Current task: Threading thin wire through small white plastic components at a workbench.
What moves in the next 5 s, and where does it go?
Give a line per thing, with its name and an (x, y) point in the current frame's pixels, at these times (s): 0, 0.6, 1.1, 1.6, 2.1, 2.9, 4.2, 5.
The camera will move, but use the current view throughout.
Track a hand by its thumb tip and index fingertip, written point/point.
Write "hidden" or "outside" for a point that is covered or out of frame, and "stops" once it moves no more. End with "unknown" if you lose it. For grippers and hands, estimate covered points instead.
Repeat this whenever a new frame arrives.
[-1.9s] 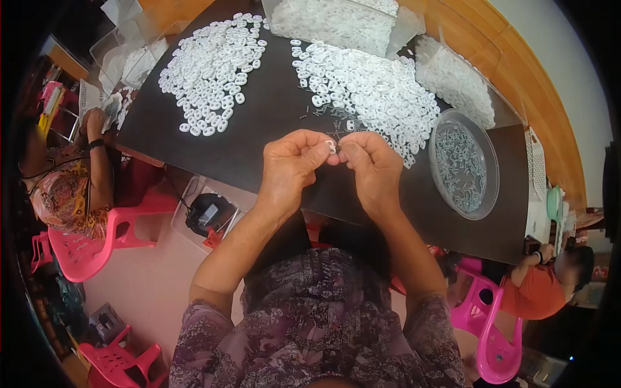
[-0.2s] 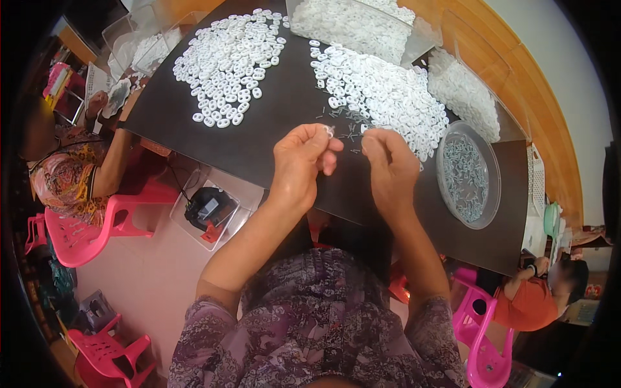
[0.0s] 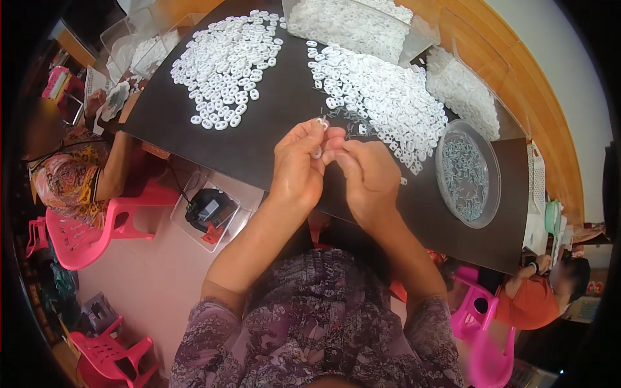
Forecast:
small white plastic base piece: (323, 123) (328, 124) (329, 146) (336, 153) (339, 154) (335, 161) (348, 167) (350, 170)
white oval two-hole plastic cover: (316, 152) (326, 156) (340, 152) (346, 156) (354, 156) (347, 156) (347, 160) (353, 163)
left hand: (316, 122)/(325, 126) (319, 123)/(329, 124) (323, 144)/(329, 146) (329, 151)/(335, 152) (333, 153)/(339, 154) (332, 158)/(336, 162) (345, 166)/(351, 151) (344, 165)/(349, 150)
right hand: (341, 155)/(346, 149) (327, 162)/(336, 159) (347, 159)/(348, 149) (353, 161)/(351, 150) (361, 156)/(356, 144) (357, 155)/(348, 146) (359, 160)/(353, 154) (353, 174)/(362, 157)

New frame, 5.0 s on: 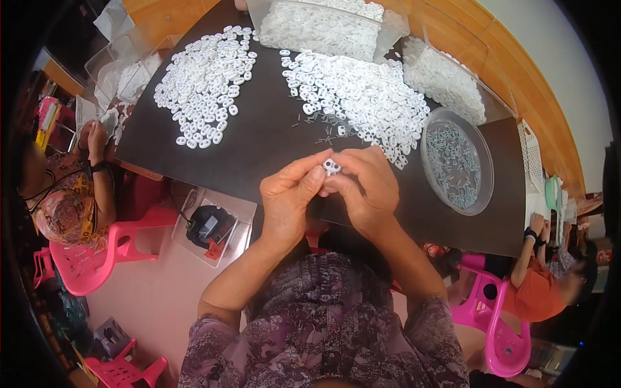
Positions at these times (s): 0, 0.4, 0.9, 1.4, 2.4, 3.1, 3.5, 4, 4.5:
small white plastic base piece: (330, 173) (328, 178) (337, 177) (368, 175) (356, 182) (346, 183) (340, 180) (337, 176) (335, 176)
white oval two-hole plastic cover: (332, 166) (329, 171) (339, 172) (369, 172) (354, 174) (342, 175) (337, 170) (337, 165) (332, 165)
left hand: (322, 169)/(327, 153) (320, 175)/(324, 158) (331, 174)/(334, 160) (363, 175)/(364, 160) (352, 180)/(353, 163) (341, 182)/(341, 162) (333, 178)/(332, 159) (330, 174)/(330, 159) (329, 175)/(325, 153)
right hand: (334, 177)/(339, 159) (328, 182)/(336, 162) (335, 183)/(348, 163) (365, 180)/(381, 162) (368, 171)/(358, 173) (354, 170)/(347, 173) (350, 167)/(346, 174) (350, 162)/(344, 167) (346, 162)/(341, 169)

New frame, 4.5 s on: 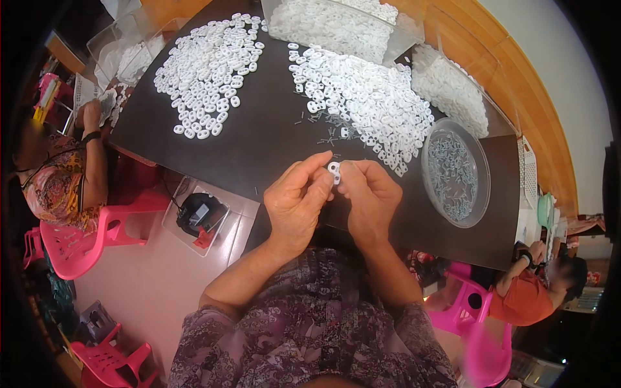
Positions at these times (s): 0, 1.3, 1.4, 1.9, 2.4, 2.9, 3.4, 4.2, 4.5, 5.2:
small white plastic base piece: (336, 179) (326, 178) (327, 178) (326, 184) (323, 181) (317, 179) (315, 177) (317, 179) (315, 180) (461, 86)
white oval two-hole plastic cover: (334, 168) (328, 169) (327, 170) (326, 175) (322, 171) (316, 171) (315, 171) (317, 176) (315, 178) (460, 84)
left hand: (330, 178)/(327, 155) (321, 176)/(324, 159) (319, 175)/(324, 159) (321, 182)/(324, 159) (316, 179)/(319, 158) (309, 178)/(312, 161) (307, 175)/(311, 161) (307, 176)/(310, 167) (306, 173)/(309, 168) (253, 200)/(256, 195)
right hand: (348, 166)/(342, 172) (330, 185)/(332, 163) (330, 185)/(333, 164) (340, 179)/(334, 166) (335, 175)/(330, 163) (323, 185)/(321, 164) (322, 183)/(321, 164) (321, 181)/(322, 171) (321, 180)/(319, 172) (468, 93)/(467, 86)

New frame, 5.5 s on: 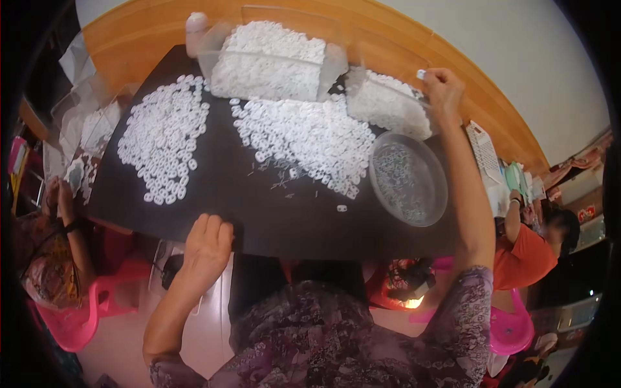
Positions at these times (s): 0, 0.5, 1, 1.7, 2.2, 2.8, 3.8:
small white plastic base piece: (293, 173) (293, 173) (293, 173) (293, 173) (293, 173) hidden (291, 196)
short thin metal wire: hidden hidden (301, 225) (310, 223) (307, 225) (307, 227) (295, 201)
left hand: (227, 238)/(227, 234) (267, 216)/(259, 197) (266, 184)/(266, 175) (258, 153)/(260, 151) (257, 151)/(258, 146) (292, 173)/(293, 167) (287, 191)/(291, 194)
right hand: (428, 74)/(429, 70) (319, 187)/(316, 176) (309, 226)/(311, 227) (316, 224)/(320, 224) (313, 226)/(314, 227) (313, 228)/(315, 228) (302, 204)/(301, 203)

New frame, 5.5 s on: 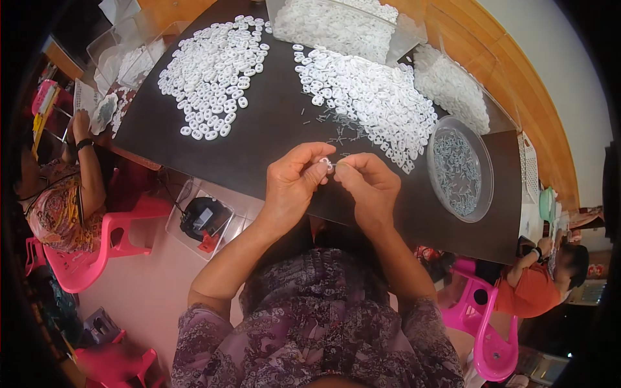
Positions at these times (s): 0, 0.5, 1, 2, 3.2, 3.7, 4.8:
right hand: (343, 168)/(341, 166) (339, 169)/(337, 168) (336, 169)/(334, 170) (334, 165)/(331, 169) (367, 106)/(364, 101) (372, 111)/(372, 103) (347, 148)/(342, 138)

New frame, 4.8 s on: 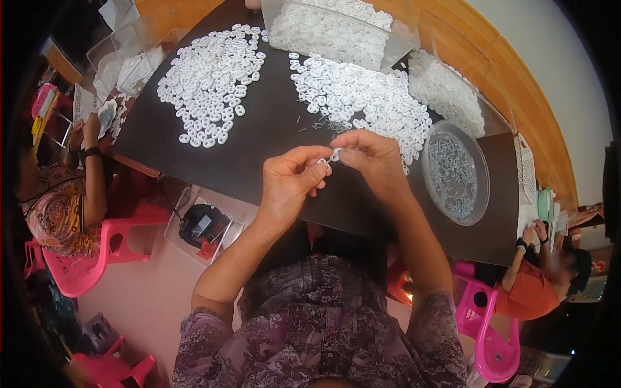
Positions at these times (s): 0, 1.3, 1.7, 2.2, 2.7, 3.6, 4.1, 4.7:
small white plastic base piece: (324, 165) (313, 174) (314, 174) (314, 171) (317, 173) (313, 178) (315, 179) hidden
white oval two-hole plastic cover: (336, 154) (319, 169) (318, 168) (316, 164) (317, 165) (314, 171) (314, 175) hidden
left hand: (325, 166)/(330, 153) (313, 176)/(316, 159) (315, 173)/(316, 155) (315, 169)/(315, 154) (309, 166)/(313, 157) (307, 175)/(308, 160) (307, 176)/(309, 169) (294, 133)/(295, 124)
right hand: (342, 155)/(336, 145) (324, 165)/(321, 160) (328, 170)/(321, 160) (322, 172)/(317, 159) (320, 177)/(318, 158) (314, 184)/(319, 163) (314, 183)/(320, 166) (401, 123)/(402, 114)

